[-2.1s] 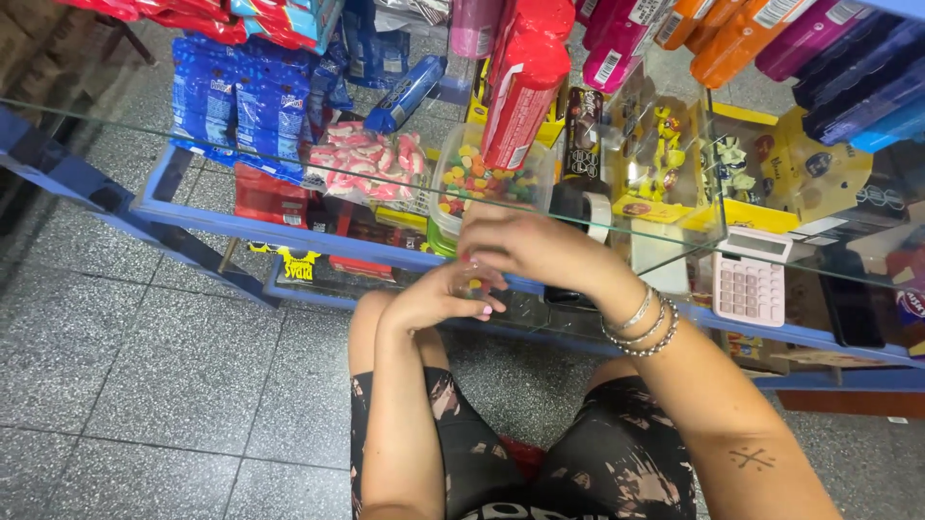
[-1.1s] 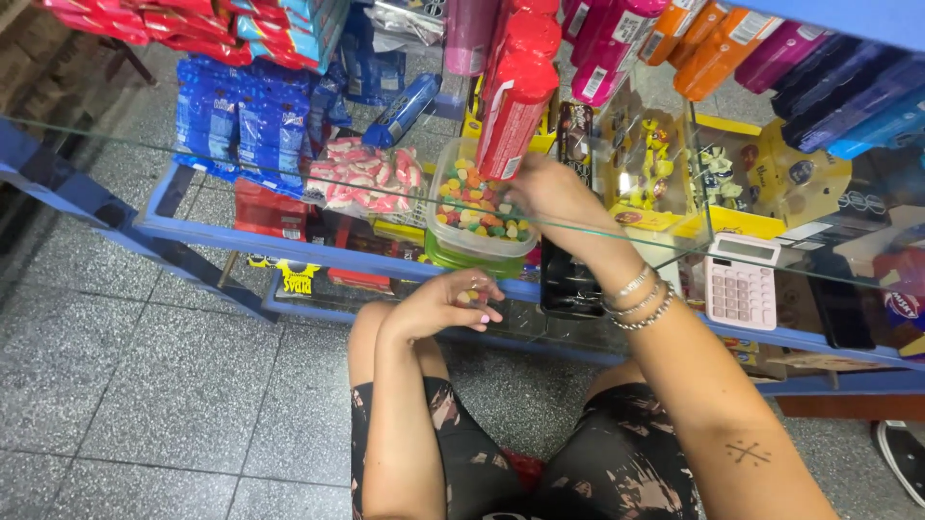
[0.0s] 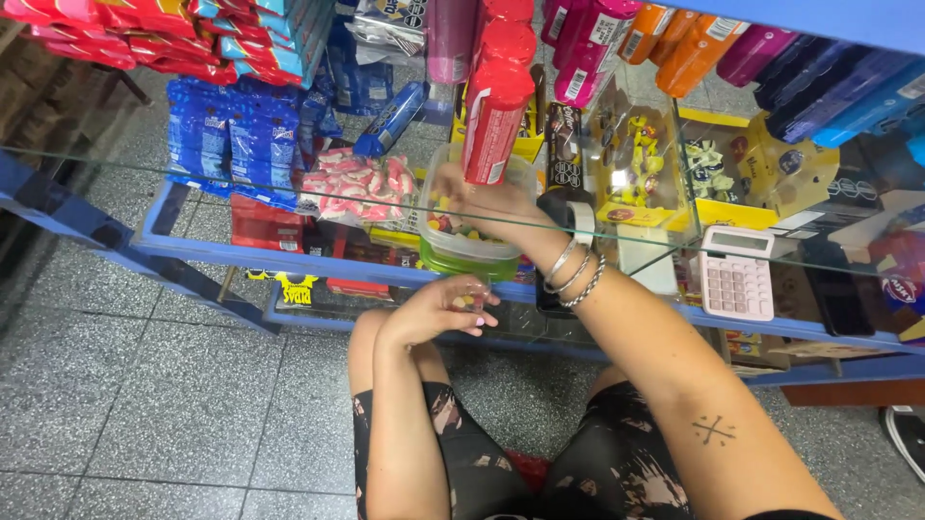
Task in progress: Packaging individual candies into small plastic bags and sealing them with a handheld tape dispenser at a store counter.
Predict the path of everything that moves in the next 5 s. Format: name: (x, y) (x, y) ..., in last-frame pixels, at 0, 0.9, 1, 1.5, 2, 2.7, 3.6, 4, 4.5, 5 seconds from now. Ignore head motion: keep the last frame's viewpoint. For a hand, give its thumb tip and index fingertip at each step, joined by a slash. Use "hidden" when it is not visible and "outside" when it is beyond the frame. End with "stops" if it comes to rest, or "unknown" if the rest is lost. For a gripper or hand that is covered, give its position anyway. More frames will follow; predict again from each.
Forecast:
small clear plastic bag of gummy candies: (465, 300) (469, 301) (469, 301) (473, 305) (471, 303) (472, 302) (492, 322) (551, 351) (605, 360) (651, 349)
left hand: (482, 323)/(492, 298) (485, 328)/(497, 288) (484, 329)/(497, 281) (484, 327)/(496, 292) (480, 324)/(496, 290) (481, 323)/(497, 290) (498, 339)/(516, 304) (558, 383)/(583, 345) (600, 375)/(602, 346) (651, 363)/(647, 325)
right hand: (446, 206)/(441, 182) (479, 290)/(471, 281) (482, 297)/(478, 282) (498, 190)/(503, 189) (474, 200)/(486, 175) (457, 185)/(471, 164) (495, 315)/(491, 306) (574, 344)/(572, 337) (618, 377)/(619, 341) (655, 374)/(660, 334)

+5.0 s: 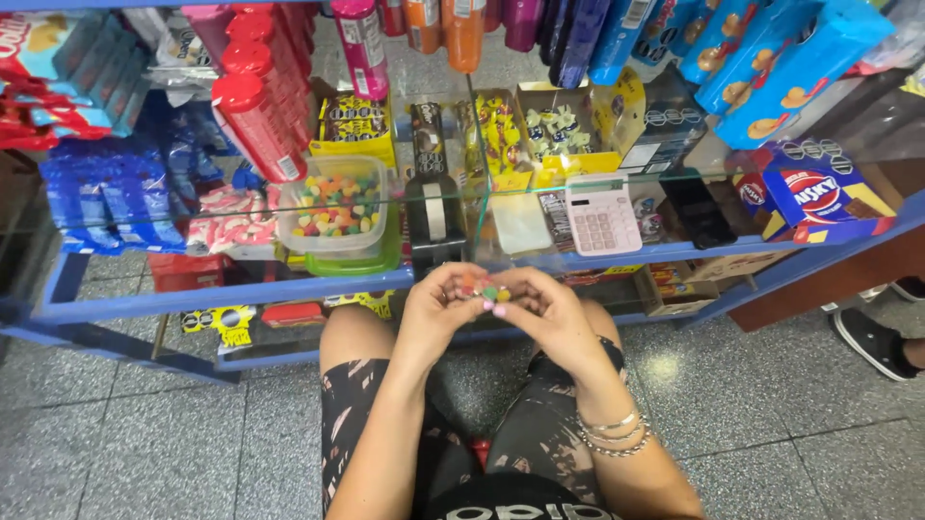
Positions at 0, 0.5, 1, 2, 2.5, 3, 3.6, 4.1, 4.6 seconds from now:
small clear plastic bag of gummy candies: (488, 292) (486, 270) (496, 264) (501, 286) (504, 287) (497, 289) (496, 294) stops
left hand: (494, 304)/(486, 272) (489, 277)/(485, 258) (488, 254)/(491, 239) (489, 282)/(490, 269) (482, 280)/(487, 278) (478, 277)/(484, 273) (473, 284)/(479, 271) (464, 297)/(480, 264) (487, 303)/(489, 291)
right hand: (491, 311)/(490, 276) (493, 262)/(492, 250) (500, 256)/(510, 257) (518, 267)/(516, 258) (529, 265)/(521, 258) (518, 269)/(511, 262) (515, 279)/(510, 267) (522, 286)/(509, 280) (517, 284)/(503, 281)

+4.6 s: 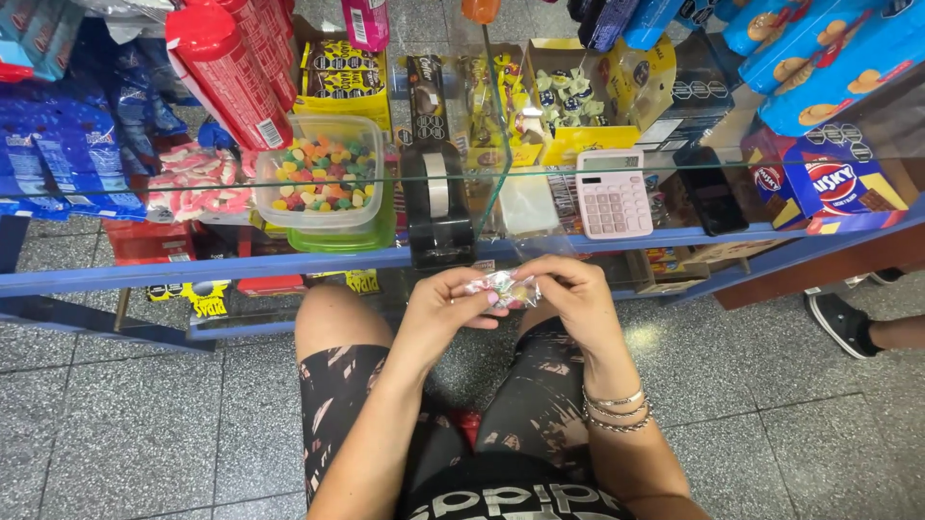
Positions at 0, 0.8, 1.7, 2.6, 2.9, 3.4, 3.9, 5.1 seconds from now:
small clear plastic bag of gummy candies: (509, 290) (446, 277) (442, 280) (430, 285) (452, 290) (456, 291) (452, 292) (459, 290)
left hand: (496, 297)/(498, 281) (442, 289)/(448, 274) (440, 286)/(447, 272) (417, 297)/(412, 273) (445, 301)/(441, 279) (452, 305)/(447, 282) (457, 317)/(447, 280) (453, 296)/(450, 279)
right hand: (531, 277)/(516, 274) (446, 238)/(446, 239) (443, 258)/(444, 268) (466, 314)/(457, 305) (460, 315)/(475, 259) (461, 310)/(474, 258) (461, 305)/(467, 256) (458, 327)/(448, 328)

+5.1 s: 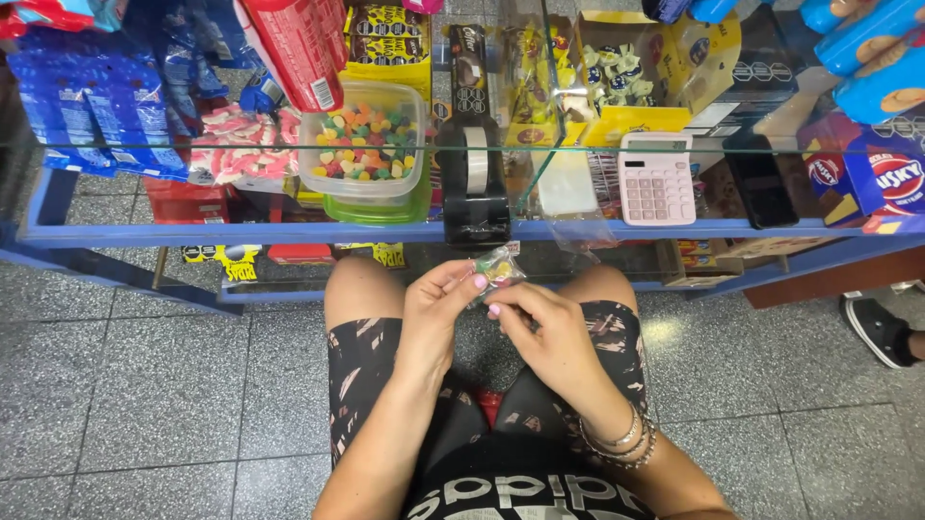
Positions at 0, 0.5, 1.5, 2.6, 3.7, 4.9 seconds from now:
small clear plastic bag of gummy candies: (496, 270) (518, 294) (482, 296) (497, 319) (401, 233) (431, 193)
left hand: (489, 276)/(487, 259) (494, 297)/(515, 295) (490, 308)/(486, 280) (500, 327)/(497, 308) (398, 239)/(388, 224) (384, 254)/(386, 269)
right hand: (493, 307)/(483, 307) (540, 284)/(504, 270) (484, 314)/(481, 297) (505, 325)/(502, 306) (497, 323)/(494, 320) (507, 319)/(502, 320)

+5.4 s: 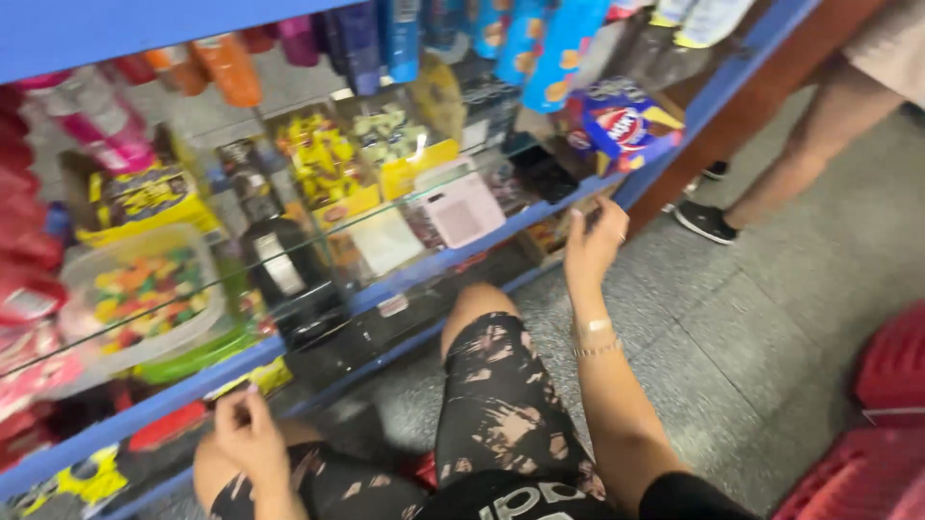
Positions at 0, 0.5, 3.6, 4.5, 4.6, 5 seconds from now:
blue handheld label gun: hidden hidden hidden (410, 506) (412, 500) (424, 477)
left hand: (249, 391)/(254, 398) (260, 390)/(272, 409) (432, 468)/(433, 444) outside/(329, 450) outside/(328, 446) outside/(340, 406)
right hand: (578, 211)/(597, 197) (453, 315)/(452, 308) unknown

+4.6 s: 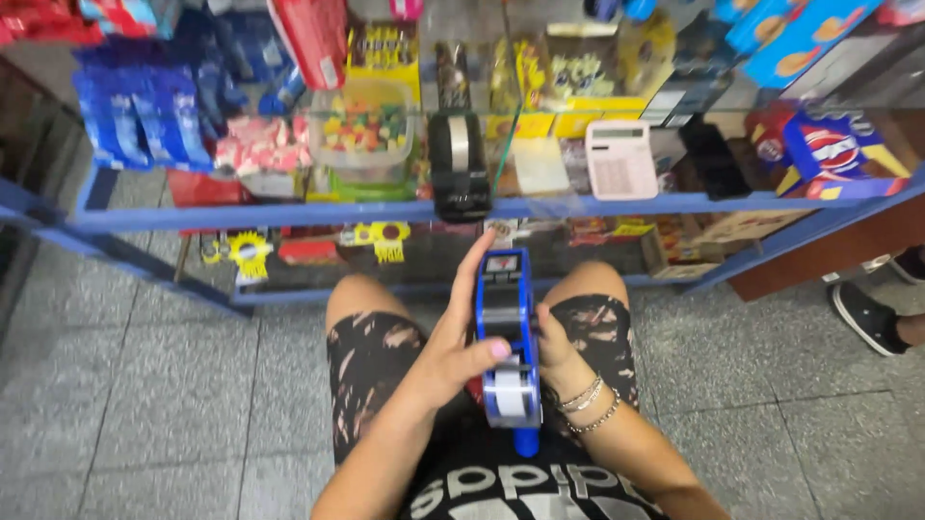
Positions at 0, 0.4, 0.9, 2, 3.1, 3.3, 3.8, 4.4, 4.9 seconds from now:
blue handheld label gun: (507, 329) (519, 322) (507, 306) (520, 308) (519, 310) (520, 310) (519, 311) (516, 308) (515, 305)
left hand: (516, 350)/(491, 229) (509, 317)/(498, 219) (494, 288)/(492, 233) (514, 299)/(505, 236) (511, 302)/(504, 238) (510, 303)/(504, 239) (512, 304)/(505, 239) (507, 297)/(501, 240) (506, 294)/(499, 241)
right hand: (544, 296)/(488, 301) (539, 323)/(494, 328) (574, 274)/(543, 296) (558, 278)/(541, 299) (556, 280)/(537, 302) (556, 280)/(537, 301) (560, 283)/(539, 304) (561, 279)/(541, 300) (553, 271)/(533, 297)

